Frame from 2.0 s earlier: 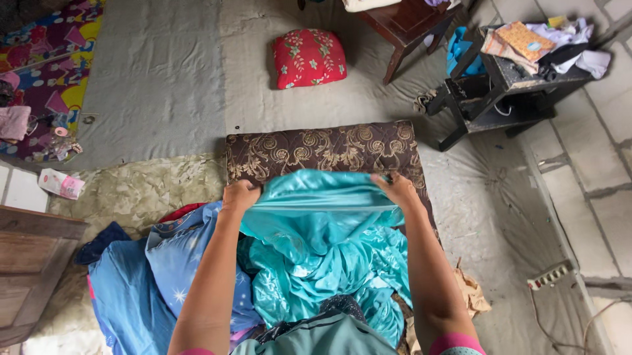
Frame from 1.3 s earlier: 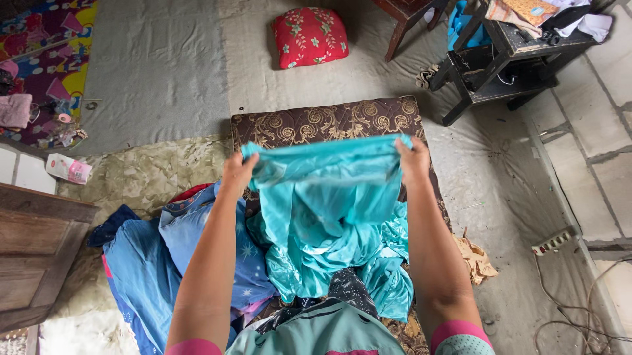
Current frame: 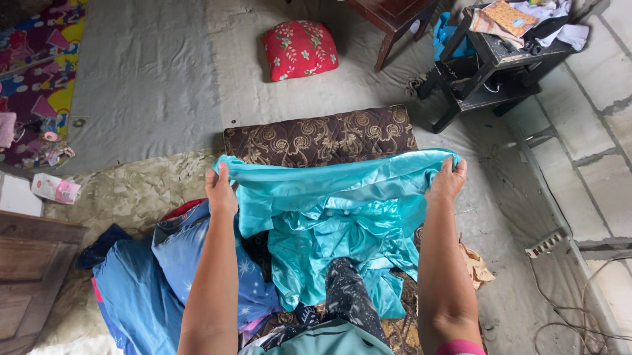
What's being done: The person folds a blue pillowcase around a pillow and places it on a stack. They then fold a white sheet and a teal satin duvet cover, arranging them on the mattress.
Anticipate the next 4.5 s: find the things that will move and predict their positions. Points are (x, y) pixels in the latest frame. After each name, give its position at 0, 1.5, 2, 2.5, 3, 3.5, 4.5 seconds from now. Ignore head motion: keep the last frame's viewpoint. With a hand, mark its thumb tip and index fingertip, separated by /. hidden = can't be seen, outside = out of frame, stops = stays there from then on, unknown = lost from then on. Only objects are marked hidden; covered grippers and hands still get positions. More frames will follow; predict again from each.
teal satin duvet cover: (334, 215) (332, 186) (336, 237) (359, 250) (365, 271) (370, 265) (373, 264)
left hand: (222, 163)/(224, 161) (248, 161)/(242, 177) (278, 257)/(261, 250) (266, 278)/(253, 279) (301, 302)/(289, 310) (291, 289)/(289, 288) (328, 290)/(326, 268)
right hand: (449, 153)/(448, 157) (395, 153)/(421, 151) (408, 222)/(410, 225) (469, 239)/(469, 237) (443, 286)/(455, 272) (456, 229)/(447, 240) (435, 239)/(439, 226)

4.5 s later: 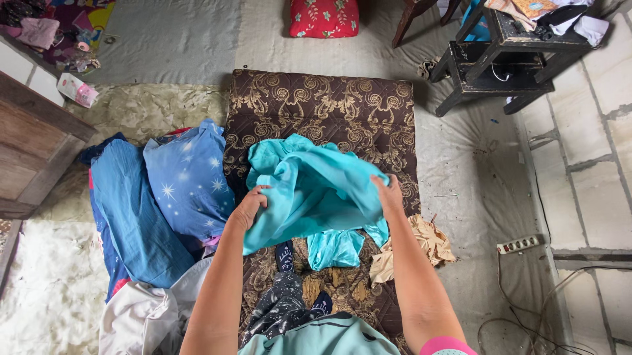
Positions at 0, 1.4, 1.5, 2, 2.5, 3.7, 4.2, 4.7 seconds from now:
teal satin duvet cover: (314, 192) (317, 219) (322, 208) (323, 223) (325, 202) (340, 168) (328, 210) (319, 214)
left hand: (268, 202)/(274, 189) (250, 192)/(253, 192) (222, 179)/(223, 176) (251, 250)/(238, 242) (216, 169)/(221, 168) (168, 154)/(167, 150) (225, 211)/(228, 212) (255, 215)/(241, 217)
right hand: (371, 180)/(384, 177) (395, 180)/(400, 177) (432, 166)/(429, 159) (385, 244)/(391, 238) (450, 164)/(440, 154) (497, 153)/(510, 141) (425, 213)/(424, 220) (376, 226)/(381, 226)

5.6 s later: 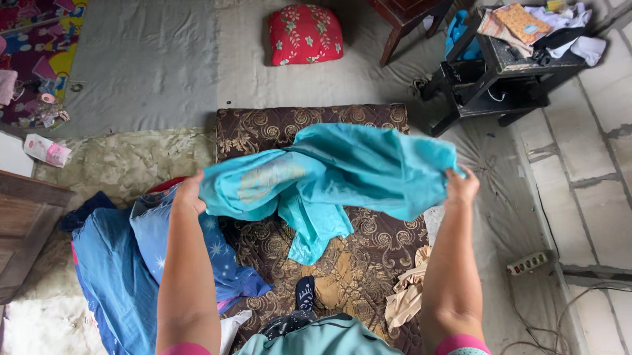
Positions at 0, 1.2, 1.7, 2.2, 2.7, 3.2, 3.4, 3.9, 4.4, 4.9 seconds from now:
teal satin duvet cover: (326, 177) (328, 205) (328, 205) (328, 205) (328, 205) (328, 205) (328, 205) (328, 205) (322, 219) (305, 220)
left hand: (201, 168)/(210, 172) (261, 309)/(258, 300) (268, 321)/(268, 312) (269, 328)/(270, 320) (293, 322)/(293, 314) (306, 299)/(305, 294) (303, 293)/(302, 289) (290, 282)/(290, 278) (288, 280)/(288, 277) (270, 282)/(273, 277)
right hand: (448, 169)/(453, 163) (413, 280)/(411, 275) (403, 299)/(401, 295) (388, 320)/(386, 314) (385, 313)/(382, 309) (373, 291)/(372, 289) (367, 285)/(368, 285) (370, 266)/(369, 270) (390, 278)/(394, 282) (352, 254)/(364, 243)

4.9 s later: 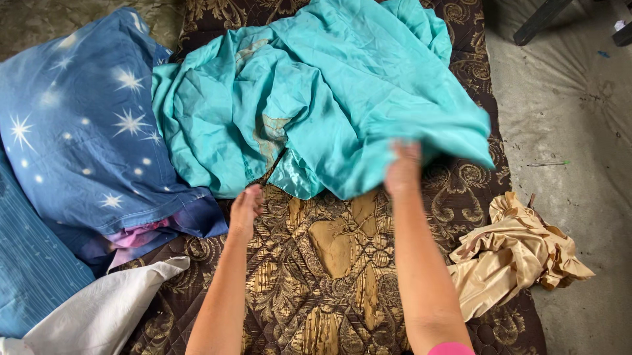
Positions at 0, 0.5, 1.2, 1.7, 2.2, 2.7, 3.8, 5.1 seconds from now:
teal satin duvet cover: (316, 104) (279, 119) (285, 126) (289, 131) (311, 141) (316, 146) (302, 161) (314, 147)
left hand: (252, 189)/(260, 188) (243, 193)/(246, 192) (287, 209)/(271, 204) (297, 250)/(284, 238) (302, 213)/(286, 204) (312, 210)/(298, 205) (253, 218)/(236, 207) (246, 194)/(248, 182)
right hand: (393, 140)/(415, 127) (321, 195)/(335, 187) (322, 245)/(323, 235) (337, 208)/(331, 204) (478, 262)/(484, 268) (371, 264)/(366, 249) (364, 208)/(384, 191) (465, 194)/(468, 194)

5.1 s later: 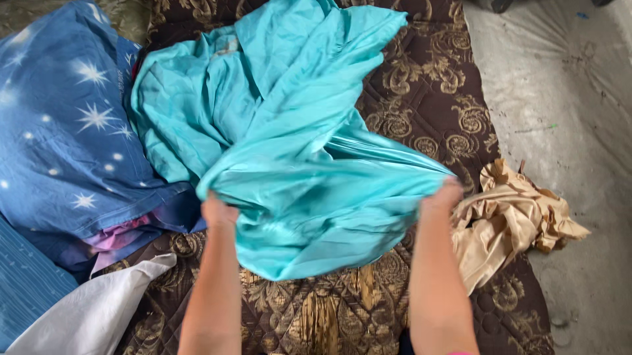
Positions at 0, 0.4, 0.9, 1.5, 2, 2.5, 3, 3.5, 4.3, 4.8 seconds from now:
teal satin duvet cover: (286, 143) (297, 159) (297, 152) (290, 153) (321, 166) (333, 170) (318, 178) (319, 172) (316, 177) (316, 178)
left hand: (219, 198)/(221, 185) (222, 209)/(183, 206) (287, 195)/(264, 168) (246, 183)/(247, 178) (175, 200)/(152, 210) (287, 208)/(281, 203) (177, 229)/(162, 223) (263, 217)/(262, 206) (304, 209)/(297, 191) (215, 173)/(220, 170)
right hand: (442, 179)/(445, 179) (449, 201)/(472, 199) (322, 195)/(346, 168) (352, 172)/(350, 173) (472, 187)/(508, 199) (374, 224)/(377, 217) (350, 192)/(361, 181) (368, 214)/(366, 210) (342, 203)/(380, 182) (468, 154)/(464, 153)

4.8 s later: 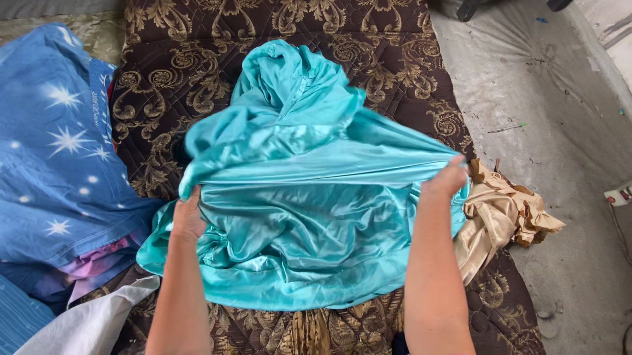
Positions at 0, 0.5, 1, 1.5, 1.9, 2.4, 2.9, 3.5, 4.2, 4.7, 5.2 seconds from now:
teal satin duvet cover: (306, 187) (313, 194) (304, 197) (304, 199) (302, 198) (301, 204) (299, 203) (301, 208) (307, 212) (305, 218) (305, 224)
left hand: (202, 188)/(208, 183) (196, 210)/(163, 203) (267, 213)/(258, 200) (153, 219)/(130, 227) (240, 196)/(220, 178) (226, 248)/(228, 242) (263, 200)/(232, 174) (210, 226)/(214, 224) (249, 229)/(246, 200) (248, 207)/(241, 194) (224, 229)/(227, 226)
right hand: (453, 157)/(450, 156) (443, 182)/(474, 187) (349, 221)/(349, 207) (398, 187)/(418, 181) (331, 236)/(330, 215) (325, 195)/(346, 169) (327, 229)/(325, 221) (387, 187)/(388, 183) (357, 212)/(367, 185) (344, 186)/(357, 169) (379, 177)/(381, 174)

